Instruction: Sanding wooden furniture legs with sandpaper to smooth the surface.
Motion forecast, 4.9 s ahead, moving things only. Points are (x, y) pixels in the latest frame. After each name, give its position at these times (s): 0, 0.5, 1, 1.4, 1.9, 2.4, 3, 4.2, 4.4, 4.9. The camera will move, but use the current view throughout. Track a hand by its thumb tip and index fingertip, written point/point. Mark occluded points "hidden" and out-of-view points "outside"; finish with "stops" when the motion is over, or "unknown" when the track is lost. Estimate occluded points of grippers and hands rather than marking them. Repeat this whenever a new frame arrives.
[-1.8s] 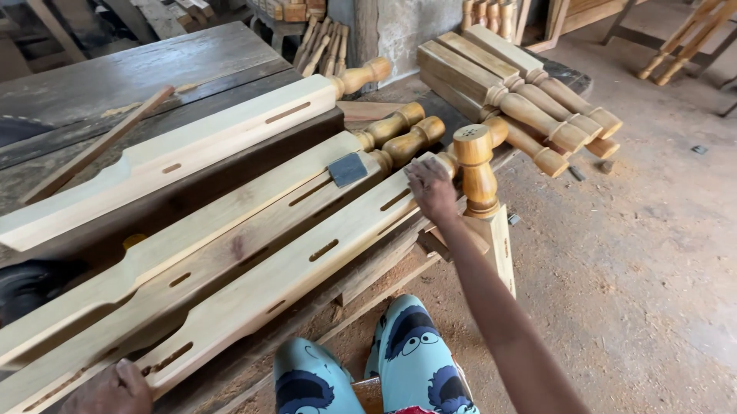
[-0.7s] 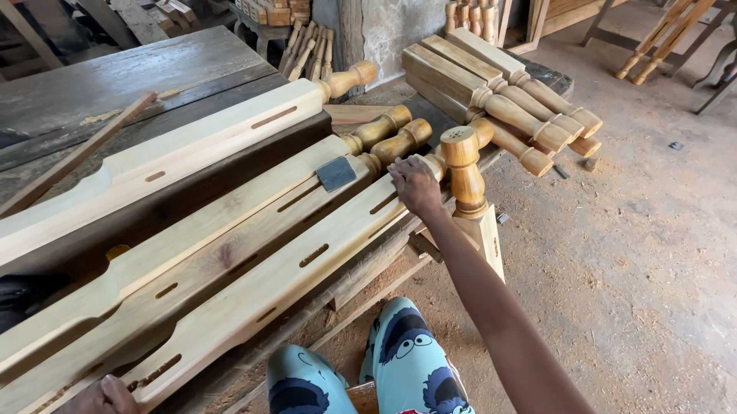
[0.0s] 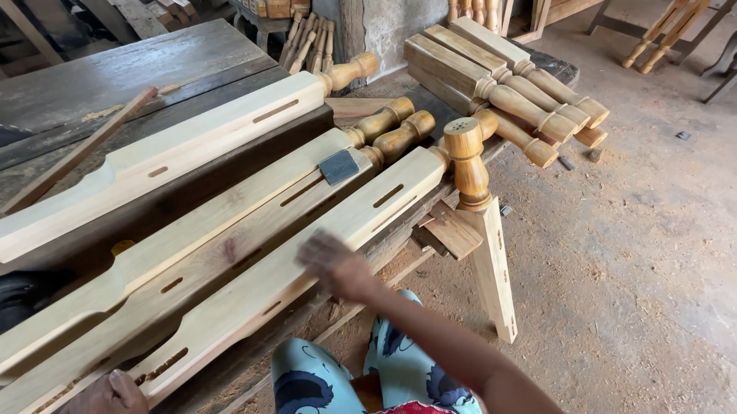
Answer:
small folded piece of sandpaper: (319, 250) (396, 177) (263, 280) (392, 165) (335, 224) (393, 168) (420, 155) (329, 247) (307, 260) (419, 173)
left hand: (120, 371)/(125, 370) (113, 367)/(125, 381) (115, 369)/(120, 376) (110, 370)/(113, 374) (114, 371)/(115, 378) (109, 368)/(112, 376) (111, 368)/(116, 382) (111, 364)/(114, 385) (109, 365)/(116, 385) (107, 362)/(111, 376)
right hand: (309, 266)/(294, 257) (379, 174)/(383, 166) (248, 308)/(242, 294) (376, 172)/(376, 166) (321, 241)/(314, 224) (375, 164)/(380, 166) (403, 157)/(409, 148) (319, 261)/(309, 249) (296, 290)/(286, 275) (405, 170)/(404, 169)

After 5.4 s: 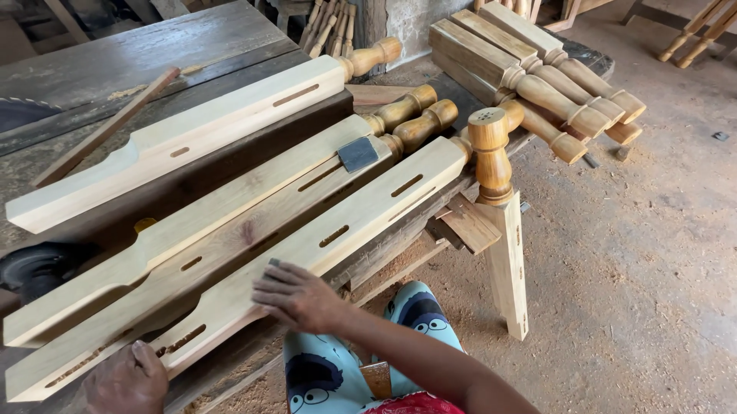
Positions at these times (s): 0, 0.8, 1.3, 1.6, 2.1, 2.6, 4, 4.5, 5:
small folded piece of sandpaper: (276, 274) (353, 217) (428, 152) (423, 154) (273, 265) (444, 146) (292, 269) (348, 224) (216, 302)
left hand: (135, 341)/(140, 358) (132, 339)/(133, 353) (132, 342)/(134, 355) (134, 338)/(130, 349) (135, 339)/(137, 353) (137, 334)/(136, 349) (141, 335)/(133, 350) (141, 336)/(136, 348) (220, 335)/(185, 302)
right hand: (267, 307)/(255, 289) (347, 222)/(335, 210) (411, 157)/(409, 147) (409, 157)/(410, 154) (255, 300)/(244, 277) (430, 152)/(434, 142) (280, 297)/(268, 281) (336, 229)/(328, 223) (228, 330)/(197, 284)

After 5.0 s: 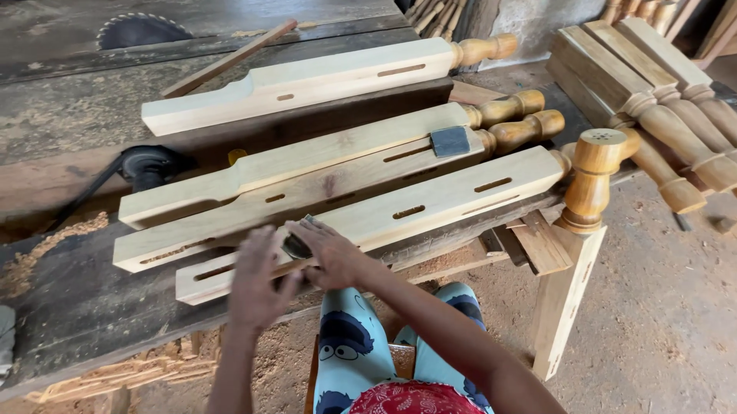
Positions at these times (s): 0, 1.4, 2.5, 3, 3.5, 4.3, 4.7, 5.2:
small folded piece of sandpaper: (299, 240) (204, 270) (305, 225) (253, 236) (296, 237) (296, 239) (240, 250) (295, 239)
left hand: (296, 271)/(277, 232) (218, 279)/(207, 263) (322, 232)/(318, 209) (265, 251)/(265, 244) (312, 246)/(301, 225) (312, 249)/(307, 224) (258, 264)/(246, 240) (311, 247)/(302, 226)
right hand: (303, 269)/(288, 220) (464, 182)/(456, 170) stops

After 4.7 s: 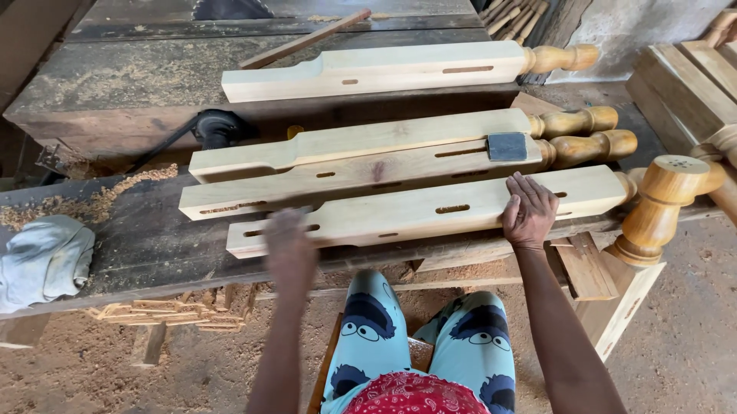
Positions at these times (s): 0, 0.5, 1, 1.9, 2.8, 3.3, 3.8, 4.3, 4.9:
small folded piece of sandpaper: (288, 220) (340, 218) (242, 228) (230, 228) (290, 219) (257, 224) (359, 197) (256, 227) (253, 228)
left hand: (302, 236)/(295, 211) (354, 229)/(349, 208) (254, 238)/(241, 223) (242, 237)/(229, 225) (301, 232)/(295, 207) (269, 238)/(260, 217) (367, 212)/(360, 196) (272, 237)/(258, 219) (270, 241)/(263, 226)

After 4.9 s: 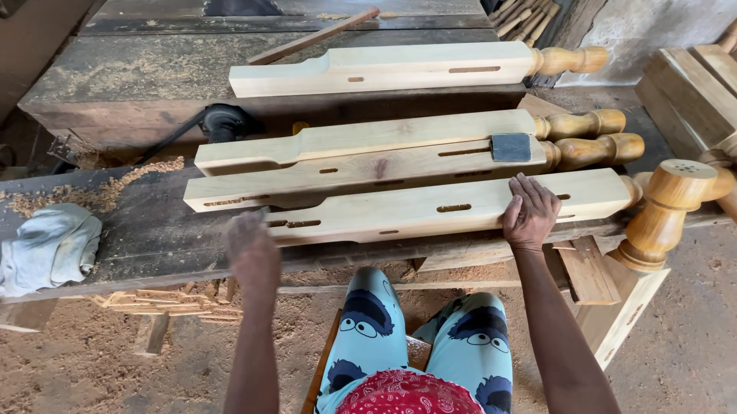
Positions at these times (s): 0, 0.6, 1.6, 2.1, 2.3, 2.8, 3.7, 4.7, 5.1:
small folded piece of sandpaper: (251, 221) (342, 217) (231, 229) (363, 213) (291, 219) (354, 211) (333, 191) (285, 212) (345, 189)
left hand: (267, 234)/(261, 219) (352, 232)/(348, 207) (238, 250)/(237, 221) (379, 226)/(368, 208) (295, 239)/(297, 209) (370, 223)/(364, 200) (338, 198)/(332, 189) (290, 218)/(288, 211) (353, 200)/(347, 188)

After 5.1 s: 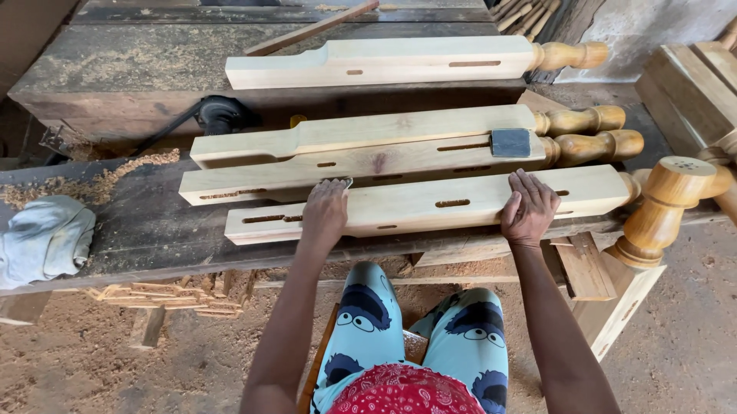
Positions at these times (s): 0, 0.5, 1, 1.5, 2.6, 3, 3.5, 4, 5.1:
small folded piece of sandpaper: (339, 184) (242, 208) (261, 205) (345, 195) (270, 218) (295, 212) (297, 193) (307, 206) (288, 211)
left hand: (346, 195)/(340, 184) (258, 213)/(246, 214) (273, 213)/(267, 209) (354, 211)/(349, 197) (276, 239)/(277, 208) (304, 230)/(302, 200) (305, 205)/(296, 192) (335, 241)/(309, 204) (300, 206)/(290, 211)
right hand: (517, 189)/(513, 172) (518, 188)/(512, 173) (515, 189)/(510, 172) (518, 189)/(514, 173) (518, 188)/(515, 172) (520, 188)/(516, 172) (460, 218)/(479, 176) (445, 222)/(464, 174) (440, 211)/(455, 194)

